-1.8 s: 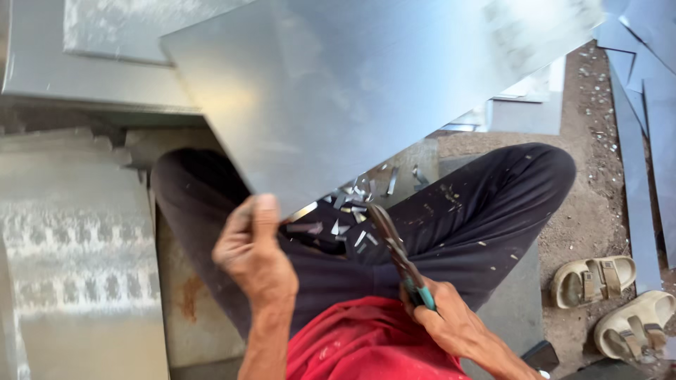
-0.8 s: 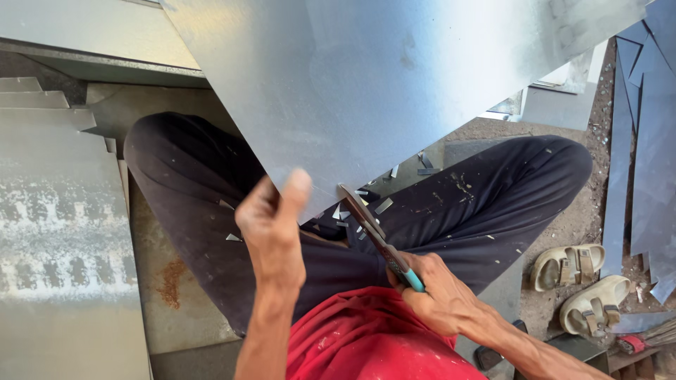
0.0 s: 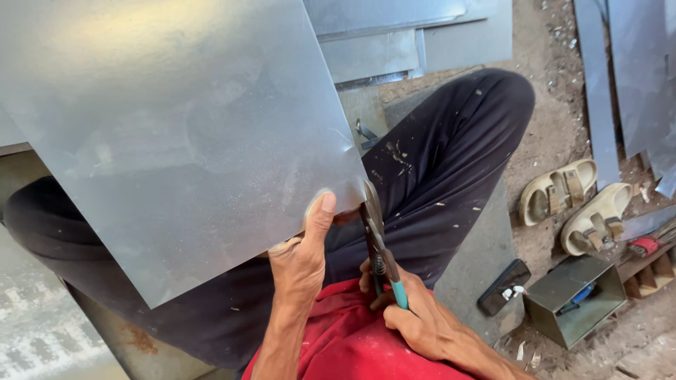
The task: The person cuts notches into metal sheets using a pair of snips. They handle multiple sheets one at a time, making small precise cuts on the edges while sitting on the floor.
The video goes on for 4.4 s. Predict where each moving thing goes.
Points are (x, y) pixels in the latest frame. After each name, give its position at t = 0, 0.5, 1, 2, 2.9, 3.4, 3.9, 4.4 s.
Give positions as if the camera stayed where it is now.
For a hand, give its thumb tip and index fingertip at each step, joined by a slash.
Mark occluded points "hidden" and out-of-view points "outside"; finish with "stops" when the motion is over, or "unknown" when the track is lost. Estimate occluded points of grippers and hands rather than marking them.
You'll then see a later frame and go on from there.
tin snips with teal handles: (382, 253) (371, 239) (365, 227) (320, 236) (317, 246) (313, 240) (351, 242) (389, 230)
plain metal sheet: (174, 111) (173, 133) (174, 132) (99, 112) (99, 107) (122, 109) (128, 90) (152, 61)
left hand: (328, 200)/(326, 187) (322, 205)/(319, 192) (326, 213)/(326, 207) (188, 263)/(157, 236) (210, 245)/(181, 213) (226, 236)/(199, 207) (243, 228)/(216, 208) (232, 241)/(226, 217)
right hand: (390, 317)/(362, 274) (371, 287)/(364, 275) (363, 280)/(356, 271) (362, 285)/(341, 259) (347, 299)/(316, 270) (347, 285)/(334, 271) (378, 294)/(369, 286) (398, 284)/(388, 277)

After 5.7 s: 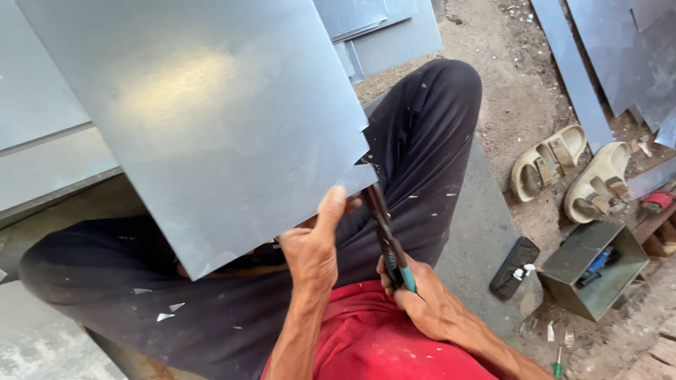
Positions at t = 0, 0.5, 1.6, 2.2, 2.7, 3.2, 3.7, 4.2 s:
tin snips with teal handles: (388, 241) (386, 239) (311, 271) (337, 229) (163, 376) (191, 292) (244, 261) (262, 267)
plain metal sheet: (206, 95) (211, 106) (221, 108) (117, 159) outside outside stops
metal sheet with white speckled patch: (26, 74) (26, 74) (26, 74) (26, 74) (26, 74) (26, 74) (40, 13) (156, 71)
left hand: (339, 189)/(336, 179) (344, 188)/(342, 180) (233, 276)/(209, 272) (63, 288)/(81, 269) outside outside outside (118, 310)/(119, 293)
right hand: (405, 297)/(386, 274) (397, 294)/(384, 275) (358, 309)/(351, 302) (356, 266)/(342, 262) outside (245, 323)/(237, 323) (290, 307)/(279, 304) (312, 291)/(283, 283)

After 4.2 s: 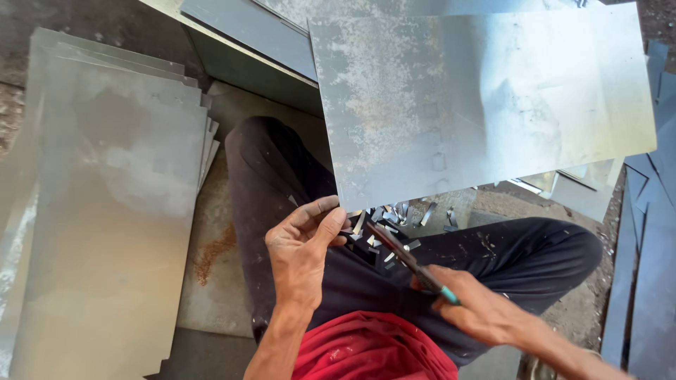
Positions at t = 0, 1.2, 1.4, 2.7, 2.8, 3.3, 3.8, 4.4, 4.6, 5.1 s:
tin snips with teal handles: (410, 262) (437, 280) (446, 286) (461, 286) (463, 287) (468, 290) (442, 298) (408, 270) (403, 269) (461, 297)
metal sheet with white speckled patch: (481, 100) (378, 103) (350, 109) (355, 91) (375, 97) (403, 114) (377, 108) (358, 115) (352, 116) (382, 112)
left hand: (340, 211)/(338, 199) (400, 201)/(410, 228) (434, 221)/(435, 218) (395, 230)/(392, 213) (405, 218)/(406, 206) (482, 241)/(478, 229) (422, 226)/(415, 203) (357, 239)/(326, 196) (353, 242)/(321, 201) (413, 247)/(402, 234)
right hand: (443, 309)/(417, 285) (432, 339)/(420, 323) (441, 349)/(415, 310) (447, 339)/(438, 331) (450, 345)/(434, 317) (454, 340)/(447, 326) (445, 355)/(436, 335) (443, 314)/(414, 297) (440, 313)/(428, 298) (475, 346)/(469, 337)

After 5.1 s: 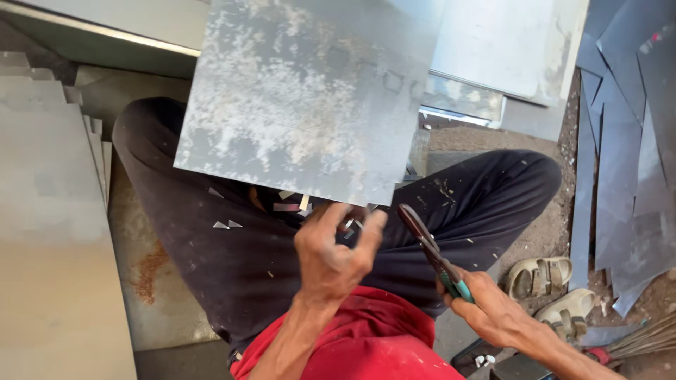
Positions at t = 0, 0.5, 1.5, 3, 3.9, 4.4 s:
tin snips with teal handles: (435, 255) (417, 266) (389, 252) (392, 213) (433, 231) (413, 242)
metal sheet with white speckled patch: (317, 74) (336, 63) (413, 81) (450, 52) (398, 64) (441, 80)
left hand: (373, 221)/(359, 211) (246, 162)/(244, 148) (323, 199)/(310, 175) (319, 185)/(316, 177) (327, 128)/(337, 175) (364, 171)/(365, 163)
right hand: (454, 302)/(448, 293) (440, 306)/(439, 301) (420, 292)/(419, 290) (437, 252)/(405, 238) (449, 269)/(448, 261) (425, 301)/(407, 284)

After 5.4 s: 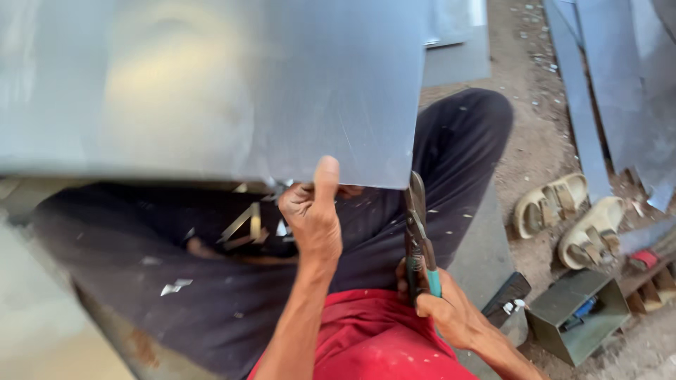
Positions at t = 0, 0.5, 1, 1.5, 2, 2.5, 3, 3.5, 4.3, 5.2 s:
tin snips with teal handles: (419, 239) (419, 226) (406, 248) (339, 256) (323, 248) (312, 243) (396, 224) (405, 220) (396, 228) (388, 225)
metal sheet with white speckled patch: (190, 84) (269, 103) (214, 108) (166, 136) (149, 139) (133, 138) (154, 96) (272, 99) (234, 91) (198, 110)
left hand: (332, 164)/(350, 184) (395, 168)/(392, 161) (370, 173)/(364, 167) (257, 243)/(252, 237) (253, 245)/(248, 242) (237, 256)/(231, 250) (259, 179)/(256, 187) (398, 163)/(386, 156) (380, 164)/(367, 158) (366, 177)/(336, 152)
right hand: (420, 303)/(399, 279) (424, 285)/(410, 268) (419, 309)/(406, 301) (376, 306)/(341, 279) (362, 289)/(359, 280) (352, 283)/(353, 276) (409, 280)/(399, 275) (406, 277)/(389, 255) (403, 291)/(382, 270) (401, 277)/(397, 272)

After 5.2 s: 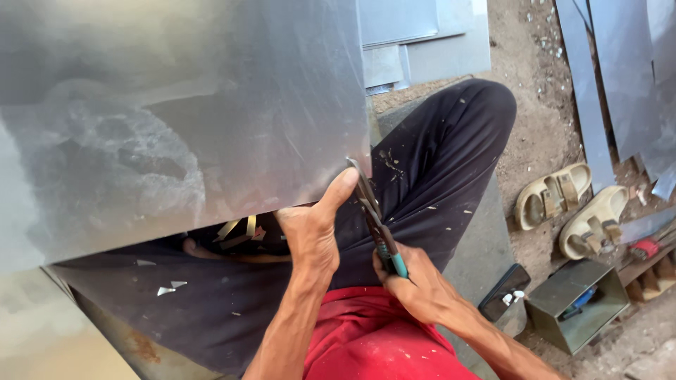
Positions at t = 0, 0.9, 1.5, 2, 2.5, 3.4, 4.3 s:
tin snips with teal handles: (378, 224) (349, 229) (318, 231) (164, 287) (175, 255) (292, 215) (281, 216)
metal sheet with white speckled patch: (153, 111) (58, 151) outside outside outside stops
metal sheet with mottled bands: (396, 19) (396, 19) (396, 19) (396, 19) outside outside outside
left hand: (353, 176)/(320, 150) (267, 239)/(252, 223) outside (77, 372)/(87, 361) outside outside outside
right hand: (392, 278)/(388, 272) (395, 258)/(387, 247) (369, 278)/(364, 275) (229, 304)/(227, 298) (230, 280)/(224, 284) (331, 253)/(312, 246) (313, 255)/(294, 248)

